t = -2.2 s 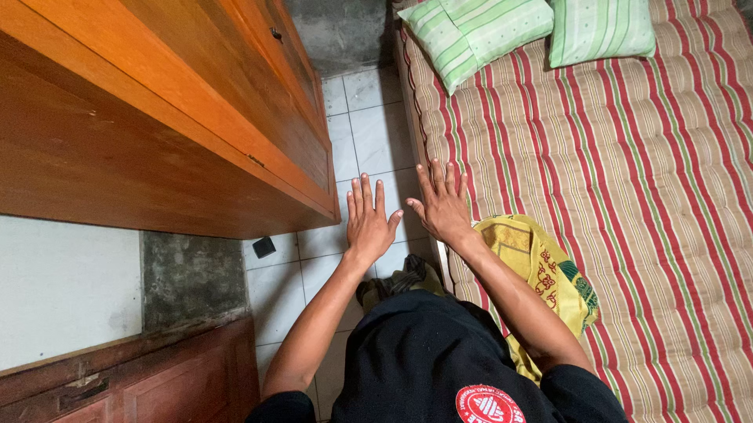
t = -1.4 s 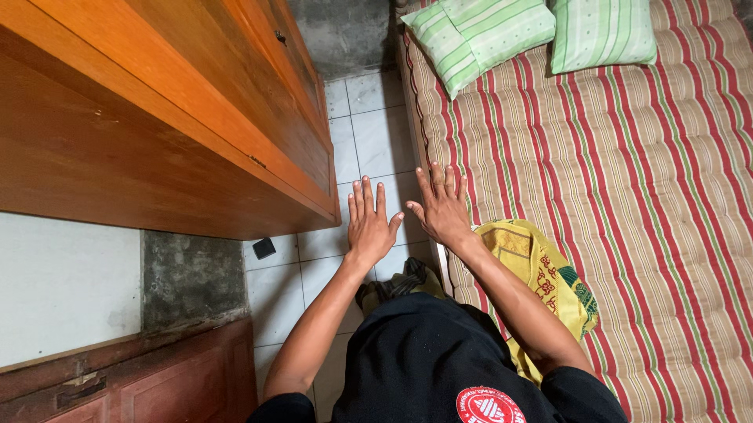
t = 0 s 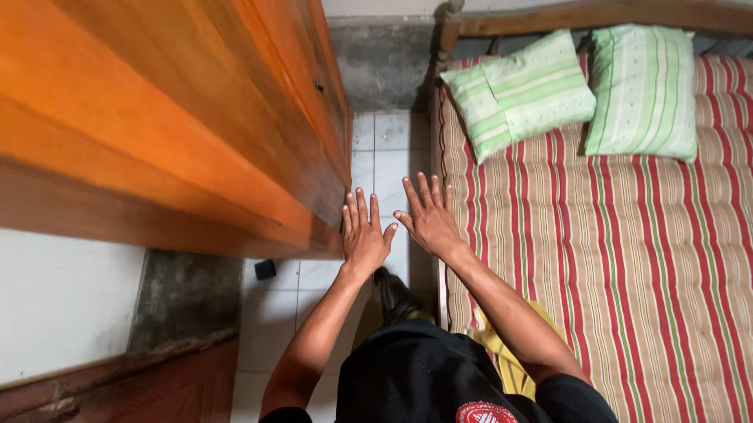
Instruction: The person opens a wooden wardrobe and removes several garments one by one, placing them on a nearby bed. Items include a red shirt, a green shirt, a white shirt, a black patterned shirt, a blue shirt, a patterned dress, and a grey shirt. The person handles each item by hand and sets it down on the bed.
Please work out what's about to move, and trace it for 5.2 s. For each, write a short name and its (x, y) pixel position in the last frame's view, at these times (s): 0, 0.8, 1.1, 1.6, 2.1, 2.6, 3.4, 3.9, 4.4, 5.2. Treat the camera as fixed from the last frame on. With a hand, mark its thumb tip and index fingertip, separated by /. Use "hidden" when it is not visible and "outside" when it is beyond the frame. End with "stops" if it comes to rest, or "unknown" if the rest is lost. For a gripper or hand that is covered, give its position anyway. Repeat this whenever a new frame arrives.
wooden wardrobe door with metal latch: (329, 80) (329, 80) (329, 80) (329, 80) outside outside outside outside outside outside
left hand: (395, 225)/(371, 196) (350, 107)/(321, 72) (336, 78)/(309, 38) (326, 71)/(290, 35) (318, 72)/(285, 48) (330, 64)/(290, 46) (373, 51)/(350, 7) (392, 51)/(377, 4) (411, 37)/outside (417, 4)/outside
right hand: (396, 213)/(408, 179) (343, 86)/(347, 50) (322, 42)/(318, 10) (291, 19)/outside (266, 4)/outside (277, 6)/outside outside outside outside outside

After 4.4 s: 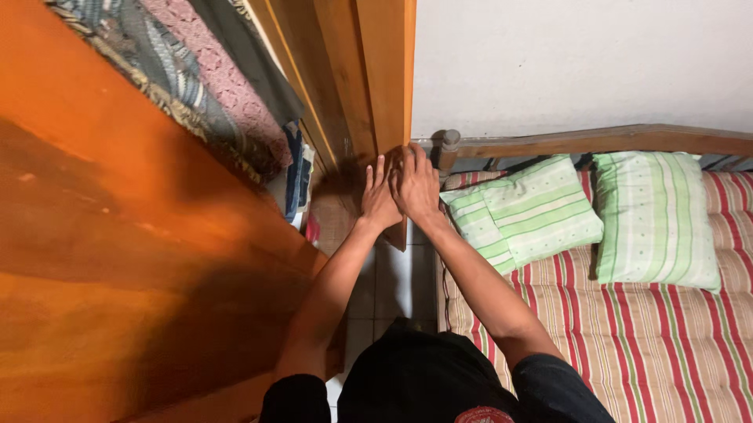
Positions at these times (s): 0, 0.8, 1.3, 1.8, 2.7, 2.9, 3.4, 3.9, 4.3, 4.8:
wooden wardrobe door with metal latch: (362, 100) (368, 52) (361, 25) (355, 3) outside (354, 3) (357, 17) (360, 22) (370, 56) (374, 113)
left hand: (405, 204)/(401, 165) (412, 165)/(415, 134) (417, 145)/(416, 111) (418, 130)/(416, 104) (418, 116)/(419, 82) (415, 120)/(418, 85) (412, 126)/(412, 90) (410, 135)/(406, 98) (392, 169)/(383, 135) (342, 216)/(327, 185)
right hand: (396, 174)/(407, 147) (421, 134)/(435, 104) (432, 118)/(445, 78) (431, 101)/(444, 61) (428, 98)/(437, 60) (427, 101)/(438, 61) (427, 108)/(438, 70) (425, 109)/(435, 74) (417, 136)/(425, 103) (365, 190)/(361, 160)

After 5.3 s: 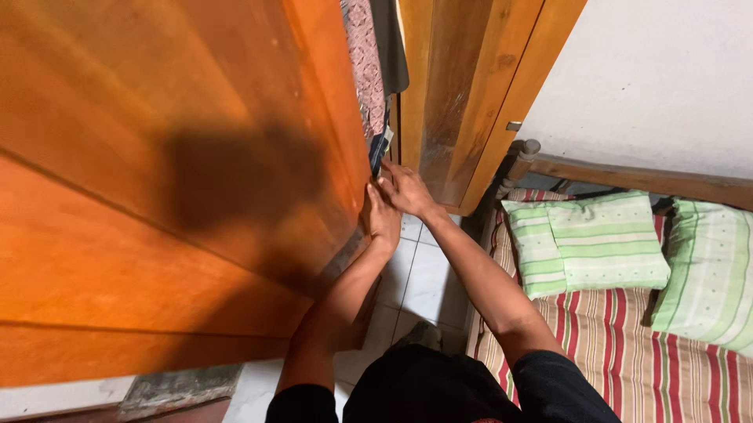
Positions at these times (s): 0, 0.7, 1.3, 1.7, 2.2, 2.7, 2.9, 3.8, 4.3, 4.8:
plain wooden wardrobe door: (218, 159) (227, 171) (272, 172) (327, 186) (376, 248) (408, 375) (416, 416) outside outside outside
left hand: (391, 209)/(386, 187) (374, 221)/(363, 197) (392, 234)/(387, 208) (424, 271)/(424, 243) (446, 332)/(455, 301) outside/(471, 405) outside outside outside outside
right hand: (382, 181)/(384, 158) (364, 175)/(368, 153) (396, 191)/(408, 172) (442, 230)/(459, 210) (479, 300)/(504, 282) (493, 409)/(513, 396) outside outside outside outside

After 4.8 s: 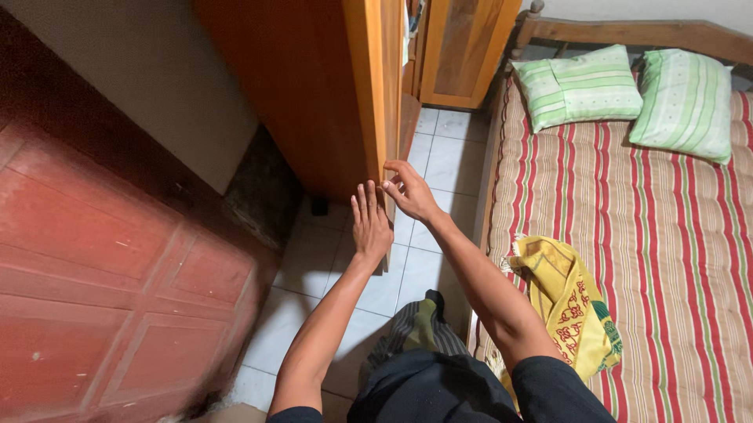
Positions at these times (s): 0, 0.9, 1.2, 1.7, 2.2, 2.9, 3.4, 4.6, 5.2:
plain wooden wardrobe door: (376, 112) (360, 89) (337, 72) (287, 36) stops
left hand: (380, 218)/(375, 188) (390, 196)/(384, 164) (400, 175)/(395, 145) (429, 132)/(421, 101) (451, 87)/(438, 53) (446, 31)/(429, 0) outside outside outside
right hand: (384, 183)/(386, 165) (398, 155)/(395, 148) (412, 130)/(408, 123) (453, 93)/(450, 84) (462, 53)/(462, 41) (451, 1)/outside outside outside outside

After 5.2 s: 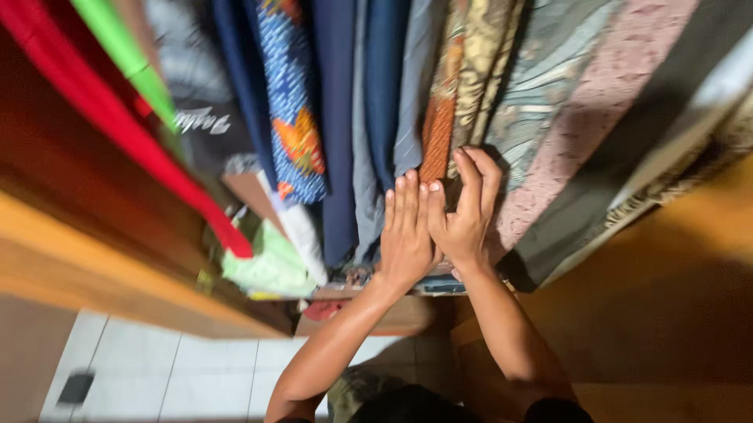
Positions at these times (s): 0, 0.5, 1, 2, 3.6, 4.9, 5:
red and white shirt on hanger: (118, 129) (118, 129) (118, 129) (145, 118) (154, 125) (87, 300) (79, 326)
left hand: (437, 222)/(421, 183) (359, 250)/(331, 219) (263, 227)/(215, 192) outside outside outside outside
right hand: (439, 180)/(459, 151) (340, 222)/(334, 201) (215, 198)/(198, 156) unknown

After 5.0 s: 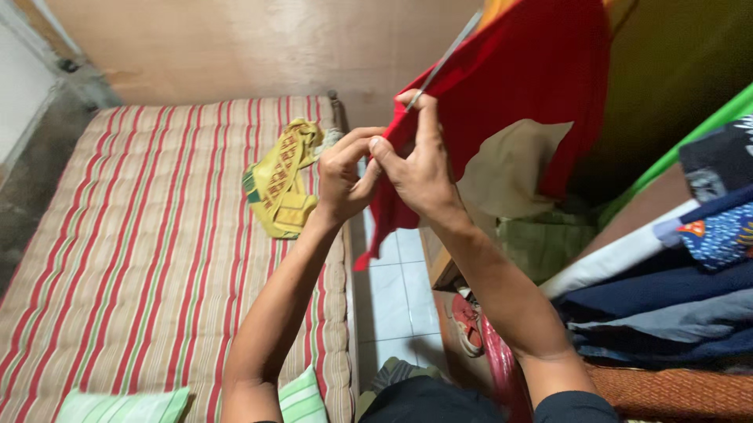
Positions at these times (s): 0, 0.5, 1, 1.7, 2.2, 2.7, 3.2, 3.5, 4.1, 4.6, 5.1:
red and white shirt on hanger: (506, 118) (349, 192) (302, 221) (282, 220) (252, 278) (244, 304) (249, 311) (253, 313) (254, 316) (259, 321) (259, 321)
left hand: (382, 153)/(384, 145) (311, 199)/(308, 183) (305, 211)/(299, 199) (251, 261)/(249, 256) (203, 317)/(205, 314) (166, 349)/(165, 345) (163, 361)/(166, 356) (160, 364)/(164, 359) (173, 357)/(155, 374) (204, 323)/(186, 329) (258, 275)/(244, 272)
right hand: (375, 139)/(402, 97) (303, 183)/(305, 152) (293, 195)/(288, 170) (239, 248)/(236, 229) (192, 309)/(193, 289) (171, 354)/(165, 331) (187, 364)/(186, 353) (192, 362)/(193, 353) (200, 349)/(200, 340) (213, 319)/(212, 304) (261, 272)/(260, 254)

